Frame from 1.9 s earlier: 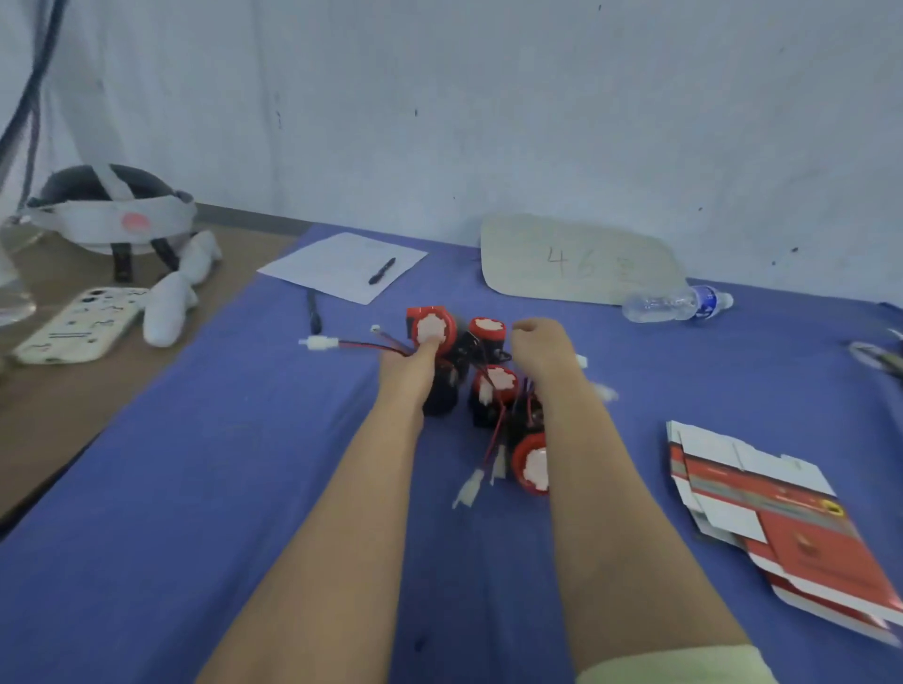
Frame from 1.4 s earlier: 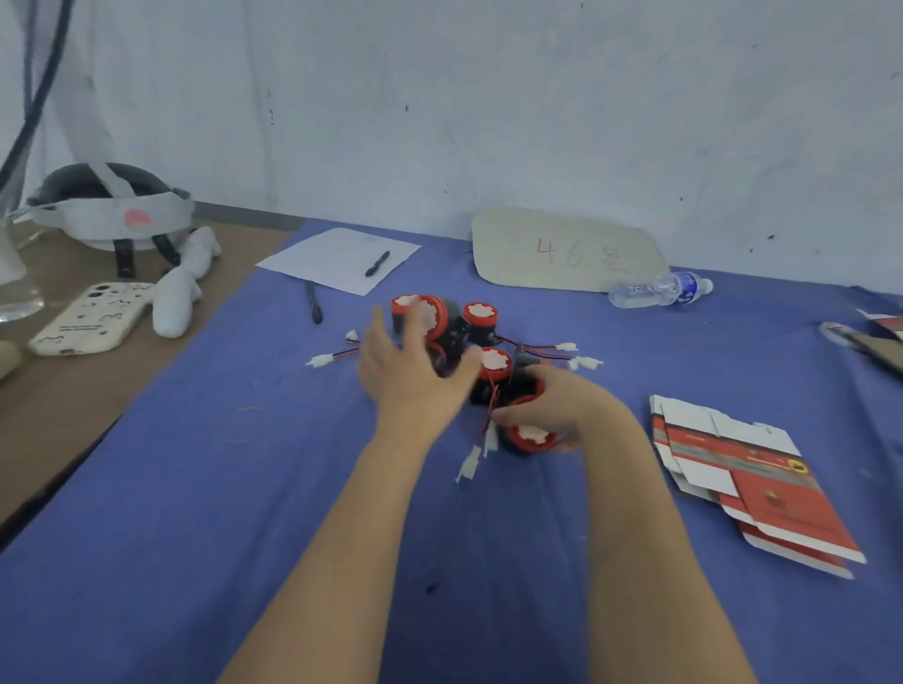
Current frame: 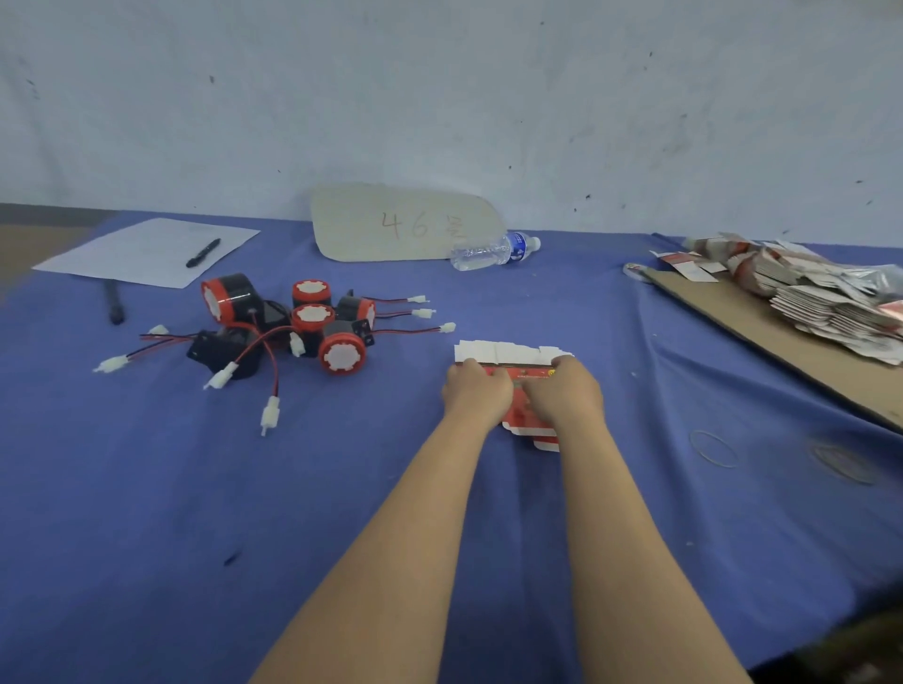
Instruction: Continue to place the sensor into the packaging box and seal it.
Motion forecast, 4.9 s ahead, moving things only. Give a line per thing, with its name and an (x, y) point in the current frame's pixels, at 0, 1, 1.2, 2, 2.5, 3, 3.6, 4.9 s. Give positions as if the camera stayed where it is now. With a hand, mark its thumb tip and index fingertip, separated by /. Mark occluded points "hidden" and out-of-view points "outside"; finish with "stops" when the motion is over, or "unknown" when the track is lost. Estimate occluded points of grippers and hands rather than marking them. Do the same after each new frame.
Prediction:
red and white packaging box: (519, 384) (308, 311) (253, 355) (279, 354) (273, 363) (300, 362) (279, 367) (284, 380)
left hand: (489, 371)/(483, 375) (273, 282)/(227, 287) (195, 330)/(177, 330) (217, 337)/(248, 308) (234, 368)/(236, 313) (276, 358)/(272, 308) (209, 343)/(249, 329) (236, 321)/(266, 300)
right hand: (533, 380)/(544, 372) (362, 273)/(366, 262) (322, 313)/(290, 305) (322, 335)/(320, 301) (292, 312)/(272, 318) (318, 361)/(298, 329) (288, 359)/(291, 334) (278, 357)/(280, 338)

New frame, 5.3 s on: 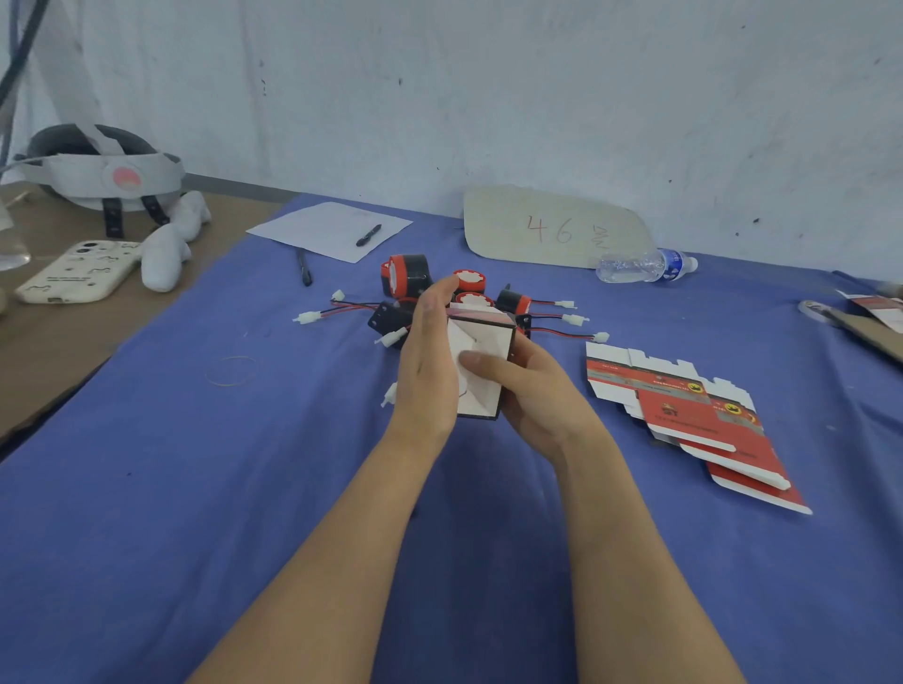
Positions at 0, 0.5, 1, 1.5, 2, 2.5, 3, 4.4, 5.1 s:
red and white packaging box: (476, 364) (479, 317) (479, 337) (473, 346) (479, 330) (463, 337) (477, 350) (403, 319) (430, 322)
left hand: (437, 289)/(472, 277) (477, 290)/(443, 279) (474, 316)/(460, 322) (450, 356)/(449, 323) (499, 305)/(480, 300) (406, 287)/(445, 317) (440, 296)/(481, 303) (339, 306)/(365, 289) (376, 311)/(392, 318)
right hand: (458, 358)/(456, 330) (450, 356)/(452, 335) (463, 371)/(452, 387) (508, 317)/(488, 321) (485, 330)/(457, 351) (519, 316)/(492, 312) (491, 369)/(484, 375) (494, 357)/(503, 300) (494, 335)/(523, 324)

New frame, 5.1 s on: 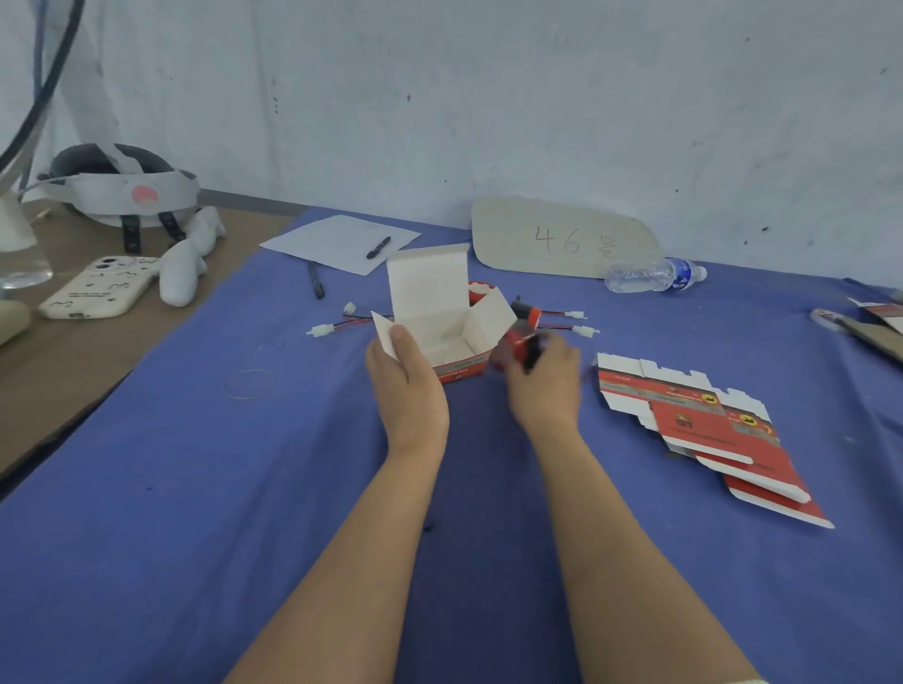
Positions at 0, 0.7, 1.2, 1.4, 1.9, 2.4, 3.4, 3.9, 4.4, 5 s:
red and black wired sensor: (519, 351) (487, 380) (485, 383) (486, 382) (485, 383) (485, 384) (486, 386) hidden hidden (481, 370)
red and white packaging box: (444, 336) (484, 387) (495, 384) (490, 383) (490, 386) (494, 387) (494, 385) (496, 363) stops
left hand: (391, 325)/(406, 331) (463, 347)/(470, 357) (484, 374)/(471, 361) (482, 379)/(470, 364) (480, 375)/(474, 357) (484, 371)/(475, 355) (493, 380)/(454, 335) (517, 404)/(518, 365) (515, 400)/(514, 365) (522, 399)/(532, 371)
right hand: (507, 347)/(534, 335) (508, 357)/(494, 353) (561, 380)/(564, 399) (521, 393)/(510, 382) (516, 348)/(512, 365) (537, 354)/(539, 349) (534, 347)/(545, 388) (551, 349)/(555, 353) (560, 354)/(544, 348) (531, 366)/(527, 363)

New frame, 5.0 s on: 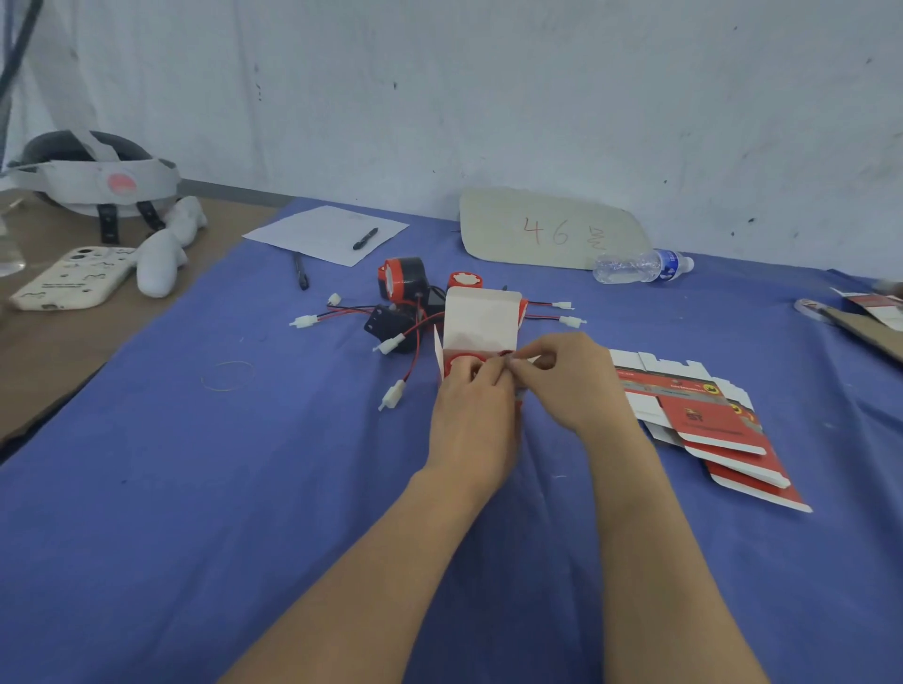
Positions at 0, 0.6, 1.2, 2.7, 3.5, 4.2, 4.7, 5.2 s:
red and white packaging box: (478, 348) (480, 350) (481, 350) (484, 340) (481, 384) (490, 376) stops
left hand: (506, 388)/(517, 360) (513, 389)/(520, 366) (515, 387)/(516, 367) (487, 354)/(498, 355) (444, 365)/(451, 351) (477, 364)/(477, 341) (468, 368)/(474, 338) (457, 369)/(475, 343)
right hand: (516, 355)/(511, 352) (513, 337)/(521, 342) (512, 349)/(507, 350) (506, 357)/(512, 344) (494, 384)/(478, 356) (501, 367)/(506, 341) (498, 368)/(491, 342) (498, 369)/(485, 352)

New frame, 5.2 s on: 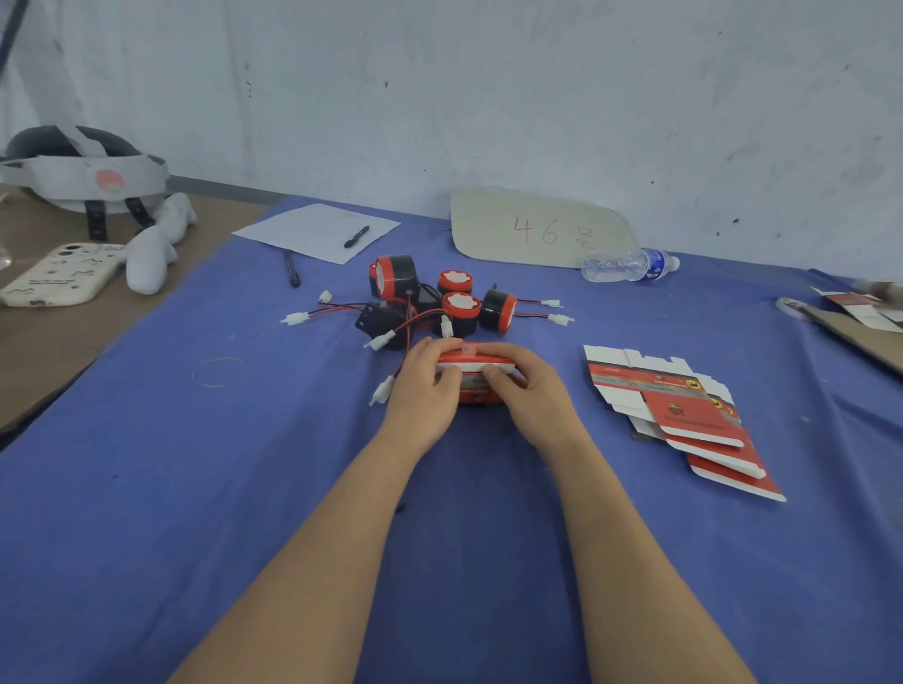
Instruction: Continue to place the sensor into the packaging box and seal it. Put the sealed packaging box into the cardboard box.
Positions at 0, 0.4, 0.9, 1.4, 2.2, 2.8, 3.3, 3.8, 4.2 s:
red and white packaging box: (476, 372) (474, 372) (476, 371) (475, 372) (467, 373) outside hidden hidden hidden
red and white packaging box: (662, 395) (662, 395) (662, 395) (662, 395) (662, 395) (662, 395) (662, 395) (660, 387) (689, 422)
left hand: (447, 365)/(465, 339) (444, 359)/(462, 338) (467, 359)/(462, 338) (432, 361)/(459, 340) (445, 362)/(446, 363) outside outside (609, 385)/(606, 386) (565, 320)/(550, 321)
right hand: (487, 365)/(474, 348) (486, 366)/(469, 344) (495, 365)/(494, 341) (497, 363)/(488, 350) (501, 366)/(479, 368) outside outside (721, 418)/(705, 409) (626, 348)/(619, 334)

